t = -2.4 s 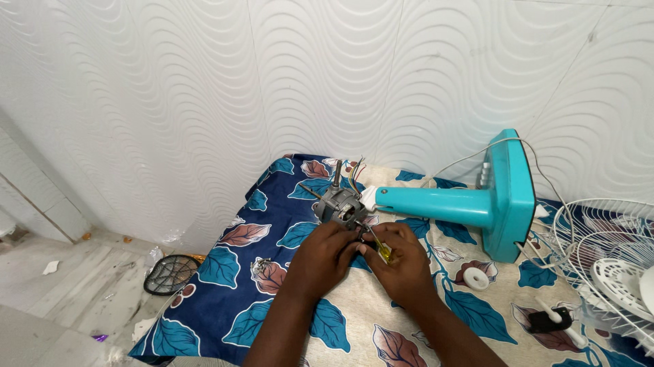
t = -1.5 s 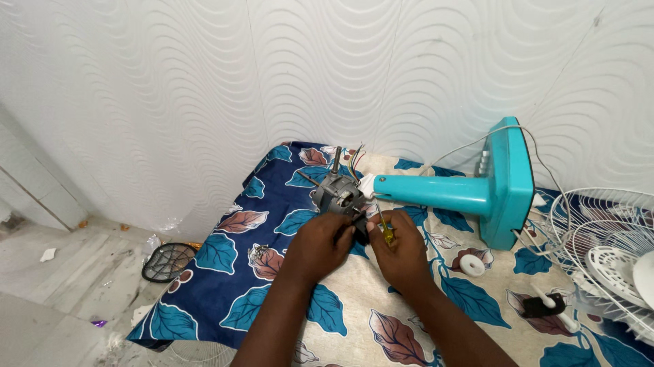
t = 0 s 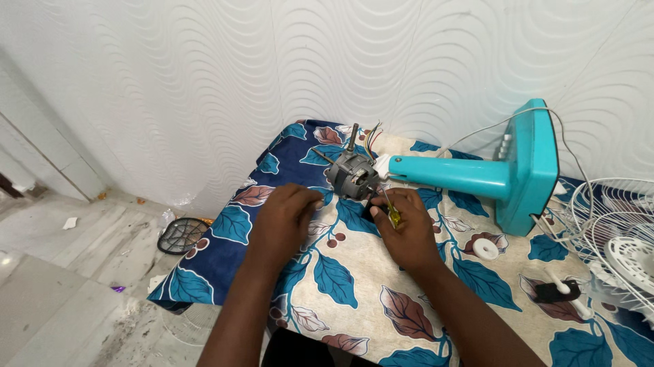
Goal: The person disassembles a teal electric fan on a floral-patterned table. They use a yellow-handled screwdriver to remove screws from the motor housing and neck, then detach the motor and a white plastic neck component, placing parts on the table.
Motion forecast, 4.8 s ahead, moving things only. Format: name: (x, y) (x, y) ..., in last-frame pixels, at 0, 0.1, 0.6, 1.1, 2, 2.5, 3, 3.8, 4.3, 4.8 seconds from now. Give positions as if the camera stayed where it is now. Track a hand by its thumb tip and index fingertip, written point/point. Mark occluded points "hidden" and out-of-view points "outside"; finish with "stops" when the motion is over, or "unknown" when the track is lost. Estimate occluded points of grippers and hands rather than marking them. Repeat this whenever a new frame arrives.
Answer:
yellow-handled screwdriver: (391, 210) (392, 210) (393, 209) (393, 209) (396, 206) (407, 201) (398, 204) (393, 229) (405, 234) (417, 239)
black plastic gearbox housing: (371, 209) (372, 210) (371, 208) (371, 209) (372, 206) (381, 210) (378, 211) (380, 214) (386, 217) (438, 229)
left hand: (319, 205)/(320, 196) (295, 207)/(295, 199) (261, 216)/(263, 209) (261, 219)/(261, 212) (252, 221)/(251, 215) (253, 221)/(252, 211) (385, 214)/(374, 193) (369, 207)/(360, 201) (375, 209)/(367, 206) (427, 215)/(417, 211)
right hand: (373, 212)/(375, 202) (374, 211)/(376, 202) (376, 212)/(376, 200) (376, 212)/(377, 200) (377, 212)/(388, 193) (390, 205)/(394, 199) (383, 210)/(385, 205) (396, 210)/(400, 202) (392, 209)/(394, 200) (447, 238)/(448, 221)

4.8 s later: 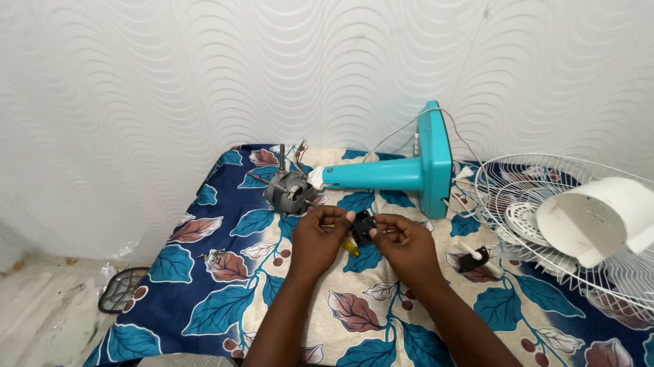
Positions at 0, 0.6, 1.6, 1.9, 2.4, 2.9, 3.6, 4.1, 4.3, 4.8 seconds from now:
yellow-handled screwdriver: (348, 246) (348, 246) (348, 246) (348, 246) (348, 246) (348, 246) (348, 246) (333, 236) stops
black plastic gearbox housing: (363, 227) (431, 242) (466, 254) (467, 250) (467, 247) stops
left hand: (352, 216)/(345, 214) (421, 227)/(420, 223) (461, 238)/(456, 236) (459, 235)/(455, 233) (457, 237)/(455, 232) (436, 230)/(435, 225) (347, 205)/(346, 201) (282, 201)/(280, 202) (290, 199)/(267, 192) (308, 200)/(270, 182)
right hand: (372, 234)/(373, 219) (448, 253)/(446, 244) (486, 257)/(486, 249) (492, 257)/(490, 246) (486, 255)/(489, 245) (478, 252)/(482, 243) (386, 240)/(387, 233) (334, 237)/(333, 230) (326, 238)/(330, 230) (326, 249)/(329, 225)

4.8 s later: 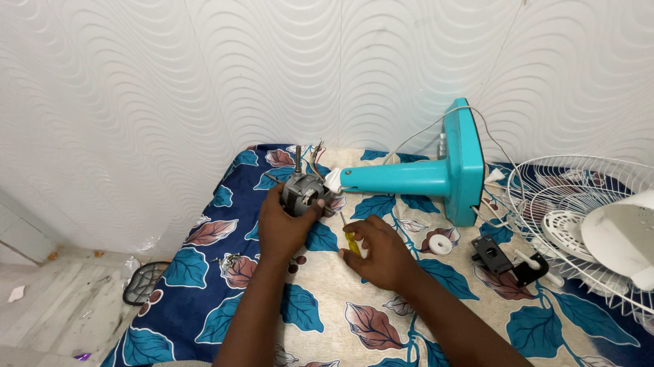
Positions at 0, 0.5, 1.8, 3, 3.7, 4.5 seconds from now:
yellow-handled screwdriver: (350, 238) (350, 233) (355, 229) (389, 203) (409, 204) (408, 202)
grey metal fan motor: (304, 194) (303, 196) (287, 191) stops
teal fan stand: (439, 174) (439, 174) (439, 174) (443, 175) (454, 176) (425, 150)
left hand: (322, 205)/(283, 186) (308, 208)/(285, 183) (298, 203)/(261, 184) (341, 197)/(320, 177) (357, 201)/(338, 175) (340, 194)/(328, 218)
right hand: (342, 257)/(345, 231) (352, 250)/(350, 227) (360, 243)/(360, 224) (393, 211)/(387, 203) (395, 206)/(398, 203) (400, 202)/(396, 193)

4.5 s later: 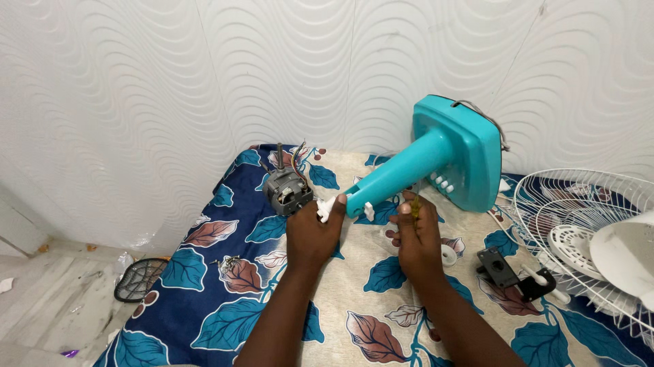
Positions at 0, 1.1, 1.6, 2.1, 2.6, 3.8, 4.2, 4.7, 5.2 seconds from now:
yellow-handled screwdriver: (414, 208) (384, 234) (377, 234) (369, 236) stops
left hand: (344, 197)/(330, 220) (334, 194)/(331, 204) (317, 196)/(332, 210) (355, 216)/(334, 190) (353, 217)/(322, 185) (350, 218)/(335, 199) stops
right hand: (406, 208)/(401, 198) (373, 237)/(379, 226) (364, 225)/(373, 211) (370, 219)/(378, 206) (371, 219)/(378, 206) (379, 221)/(372, 205) (368, 217)/(382, 219) (368, 214)/(375, 225) (371, 222)/(377, 203)

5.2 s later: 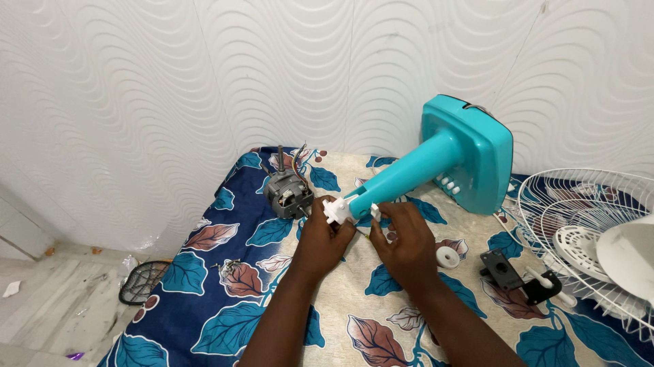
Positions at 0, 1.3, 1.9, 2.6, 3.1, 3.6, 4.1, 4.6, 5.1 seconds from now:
right hand: (372, 225)/(379, 207) (366, 222)/(381, 218) (372, 221)/(382, 212) (373, 214)/(380, 229) (369, 223)/(381, 209) (385, 221)/(373, 210) (361, 227)/(382, 205) (380, 220)/(368, 208) (363, 228)/(381, 202)

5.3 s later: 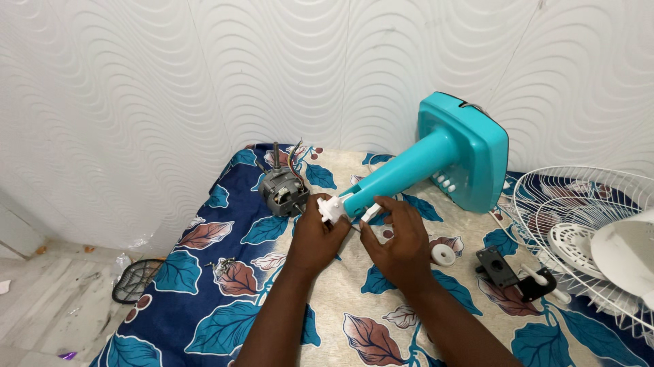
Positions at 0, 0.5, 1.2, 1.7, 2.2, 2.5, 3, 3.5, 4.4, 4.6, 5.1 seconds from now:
white wing knob bolt: (371, 212) (371, 212) (371, 214) (371, 213) (369, 214) (369, 215) (367, 217) (368, 216) (379, 213) (389, 212) (407, 211)
right hand: (360, 227)/(376, 197) (375, 225)/(363, 210) (377, 222)/(375, 205) (365, 226)/(374, 204) (360, 224)/(373, 201) (354, 227)/(365, 201) (366, 224)/(366, 210) (356, 231)/(366, 206) (373, 224)/(382, 209) (379, 221)/(391, 208) (396, 218)/(408, 203)

